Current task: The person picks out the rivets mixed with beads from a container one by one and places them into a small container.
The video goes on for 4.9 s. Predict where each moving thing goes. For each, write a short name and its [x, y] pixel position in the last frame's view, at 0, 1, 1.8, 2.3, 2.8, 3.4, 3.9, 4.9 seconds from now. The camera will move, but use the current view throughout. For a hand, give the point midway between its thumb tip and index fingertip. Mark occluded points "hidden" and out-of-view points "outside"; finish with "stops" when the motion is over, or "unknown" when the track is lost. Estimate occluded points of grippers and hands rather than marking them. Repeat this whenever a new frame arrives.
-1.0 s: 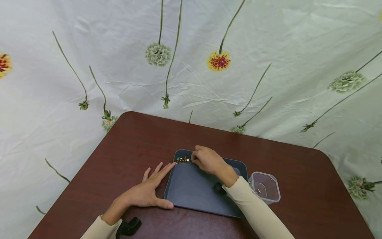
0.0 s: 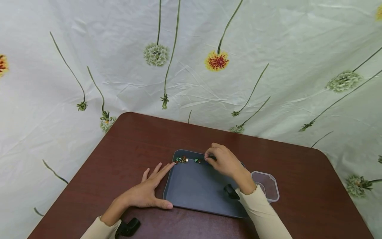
small gold rivet: [205, 159] [234, 161] [259, 173] [262, 174] hidden hidden hidden hidden
right hand: [198, 160] [227, 163] [252, 175] [254, 175] [248, 172] [233, 172] [220, 168] [188, 158]

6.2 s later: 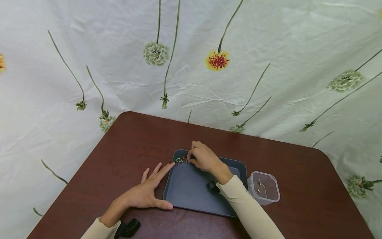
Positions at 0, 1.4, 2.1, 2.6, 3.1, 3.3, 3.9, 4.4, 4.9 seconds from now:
small gold rivet: [188, 160] [220, 159] [248, 171] [258, 177] [258, 177] hidden hidden hidden hidden
right hand: [181, 161] [212, 160] [240, 171] [250, 179] [250, 178] [249, 176] [232, 173] [209, 170] [195, 163]

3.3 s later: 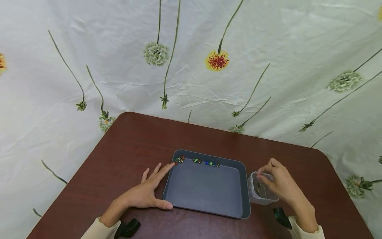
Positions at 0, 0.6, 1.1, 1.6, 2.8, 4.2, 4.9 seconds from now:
small gold rivet: hidden hidden hidden hidden [192, 161] [218, 161] [256, 168]
right hand: [249, 176] [232, 173] [209, 170] [195, 163] [184, 162] [210, 161] [249, 170]

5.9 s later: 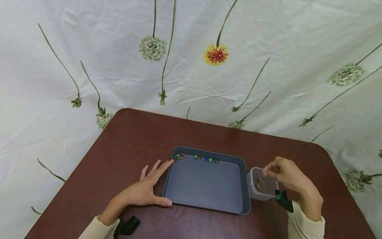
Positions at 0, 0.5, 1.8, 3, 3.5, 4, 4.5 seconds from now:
right hand: [256, 174] [260, 162] [263, 177] stops

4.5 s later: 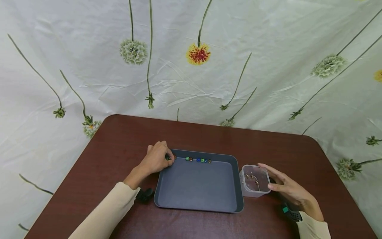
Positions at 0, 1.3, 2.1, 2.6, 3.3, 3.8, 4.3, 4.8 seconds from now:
small gold rivet: [172, 161] [207, 159] [251, 174] [253, 177] hidden hidden hidden hidden
left hand: [167, 161] [200, 159] [241, 172] [246, 176] [231, 167] [204, 158] [177, 157] [165, 160]

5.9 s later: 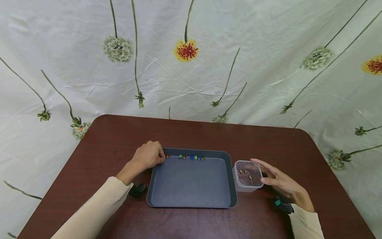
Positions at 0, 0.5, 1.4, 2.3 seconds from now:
small gold rivet: [164, 160] [163, 162] [197, 157] hidden
left hand: [156, 160] [154, 161] [189, 157] unknown

